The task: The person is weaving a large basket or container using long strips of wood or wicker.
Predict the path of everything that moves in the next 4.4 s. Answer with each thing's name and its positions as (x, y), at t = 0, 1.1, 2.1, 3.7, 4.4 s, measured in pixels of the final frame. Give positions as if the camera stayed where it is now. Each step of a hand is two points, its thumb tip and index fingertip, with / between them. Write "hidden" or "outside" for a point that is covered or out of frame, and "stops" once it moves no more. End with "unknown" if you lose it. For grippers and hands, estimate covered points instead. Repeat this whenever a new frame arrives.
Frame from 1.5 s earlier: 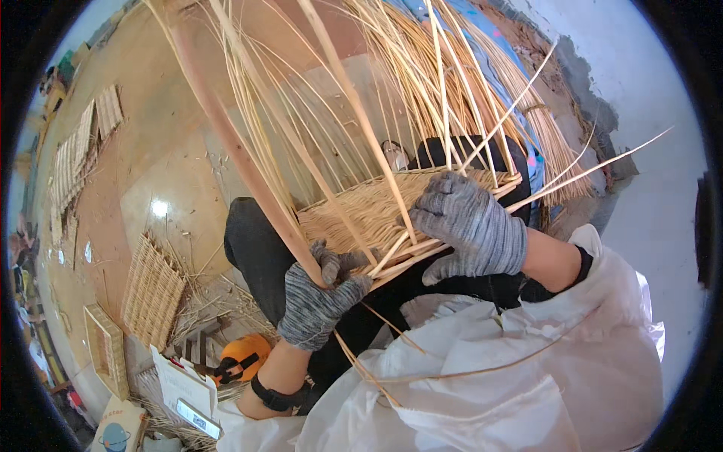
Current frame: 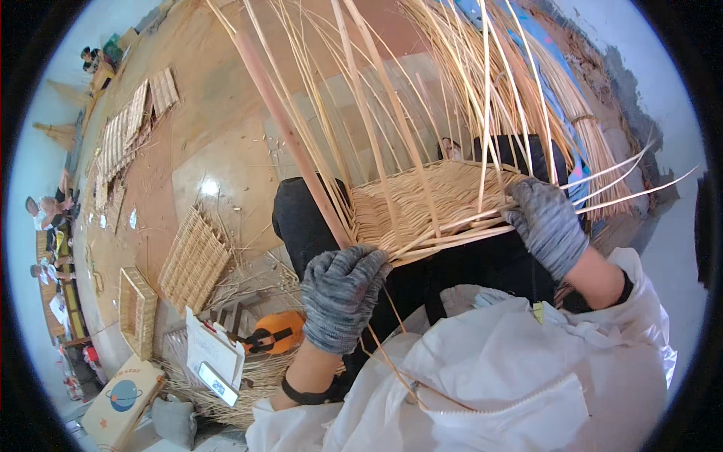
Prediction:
partly woven wicker basket: (429, 206) (429, 175) (443, 207) (444, 203) (437, 201)
left hand: (381, 271)/(380, 255) (332, 267)/(318, 245) (357, 258)/(357, 229) (389, 284)/(372, 241) (428, 238)/(412, 208)
right hand: (510, 215)/(510, 192) (274, 290)/(276, 255) (318, 353)/(312, 338) (455, 211)/(444, 213) (502, 179)/(486, 161)

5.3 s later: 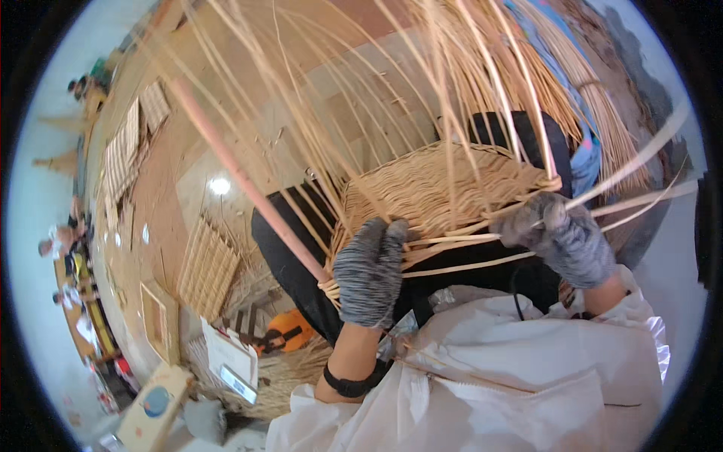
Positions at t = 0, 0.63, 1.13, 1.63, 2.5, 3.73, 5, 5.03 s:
partly woven wicker basket: (435, 198) (416, 205) (413, 203) (423, 203) (425, 191) (430, 186) (440, 171) (442, 173)
left hand: (400, 227)/(395, 228) (396, 237)/(384, 229) (363, 233)/(350, 226) (369, 168)/(348, 132) (402, 231)/(401, 209) (425, 212)/(405, 184) (453, 197)/(437, 166) (452, 197)/(436, 168)
right hand: (568, 197)/(530, 230) (456, 187)/(455, 162) (485, 175)/(468, 147) (513, 145)/(481, 162) (485, 208)/(463, 236) (539, 137)/(516, 125) (500, 105)/(490, 68) (555, 122)/(538, 98)

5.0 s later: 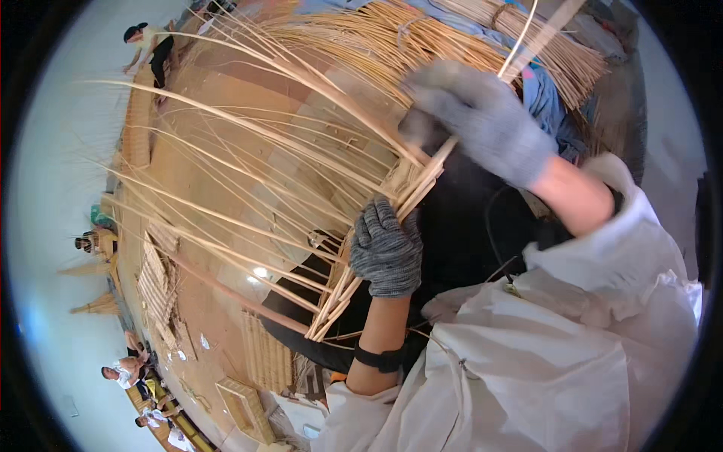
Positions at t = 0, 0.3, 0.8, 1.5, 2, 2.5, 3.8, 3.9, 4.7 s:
partly woven wicker basket: (386, 198) (397, 196) (374, 213) (370, 235) (384, 218) (374, 231) (365, 234) (366, 238) (354, 241)
left hand: (406, 213)/(379, 197) (415, 210)/(397, 200) (426, 195)/(399, 165) (467, 177)/(443, 168) (320, 225)/(300, 208) (363, 292)/(328, 276) (445, 130)/(436, 148) (443, 130)/(435, 147) (380, 326)/(390, 310)
right hand: (420, 107)/(404, 91) (452, 148)/(451, 179) (384, 99)/(368, 85) (430, 160)/(417, 131) (425, 140)/(435, 122) (421, 149)/(436, 131) (473, 167)/(472, 149) (471, 164)/(469, 145) (455, 144)/(450, 131)

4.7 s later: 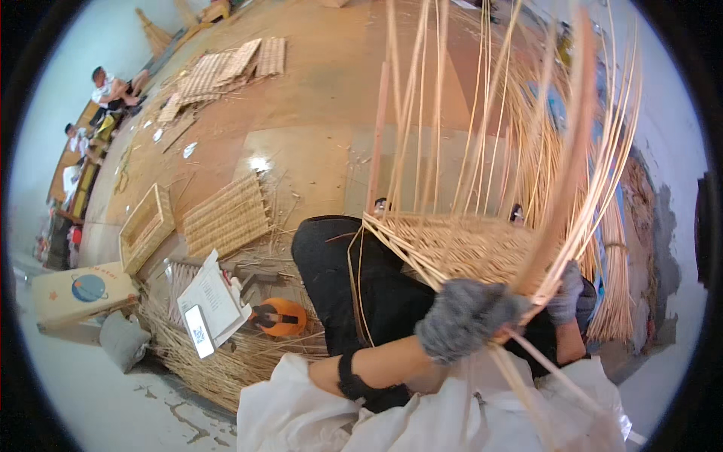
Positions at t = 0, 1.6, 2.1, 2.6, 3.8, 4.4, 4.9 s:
partly woven wicker basket: (469, 249) (472, 274) (458, 268) (491, 272) (470, 267) (475, 273) (469, 274)
left hand: (513, 312)/(509, 309) (429, 269)/(428, 246) (428, 294)/(413, 292) (421, 285)/(409, 281) (431, 306)/(416, 292) (440, 296)/(415, 284) (425, 294)/(404, 286)
right hand: (551, 270)/(554, 261) (436, 330)/(431, 312) (502, 267)/(496, 259) (413, 210)/(409, 197) (491, 286)/(487, 282) (483, 190)/(482, 151) (461, 233)/(459, 230)

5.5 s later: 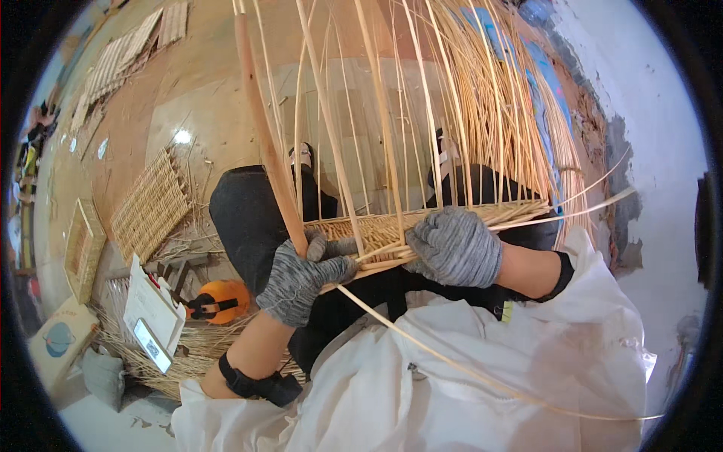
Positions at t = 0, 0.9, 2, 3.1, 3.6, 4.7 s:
partly woven wicker basket: (401, 235) (390, 221) (459, 204) (427, 205) (435, 200) (426, 197)
left hand: (351, 264)/(321, 256) (320, 304)/(302, 235) (346, 225)/(332, 214) (400, 254)/(389, 185) (401, 230)/(403, 196) (402, 205)/(387, 195)
right hand: (416, 269)/(420, 234) (392, 288)/(391, 257) (371, 215)/(388, 97) (450, 118)/(443, 95) (533, 258)/(509, 255) (510, 170)/(520, 134)

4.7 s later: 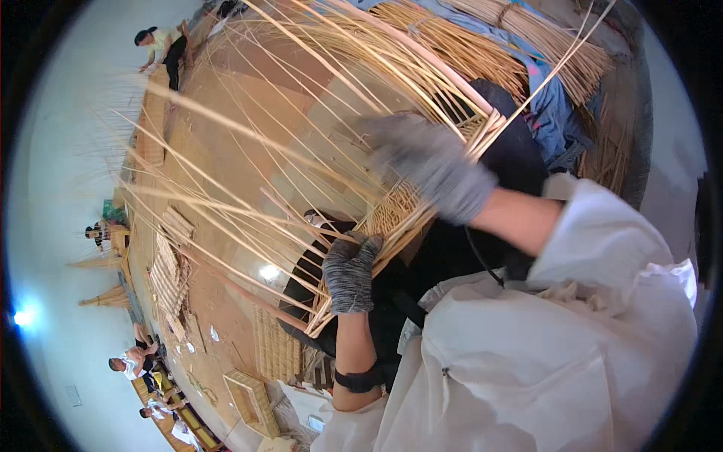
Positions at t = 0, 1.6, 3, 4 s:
partly woven wicker basket: (393, 215) (413, 211) (407, 212) (391, 226)
left hand: (377, 240)/(366, 241) (405, 214)/(392, 200) (386, 132)/(385, 116) (471, 197)/(429, 173)
right hand: (383, 170)/(364, 133) (354, 151)/(339, 127) (451, 189)/(434, 143) (449, 101)/(439, 94)

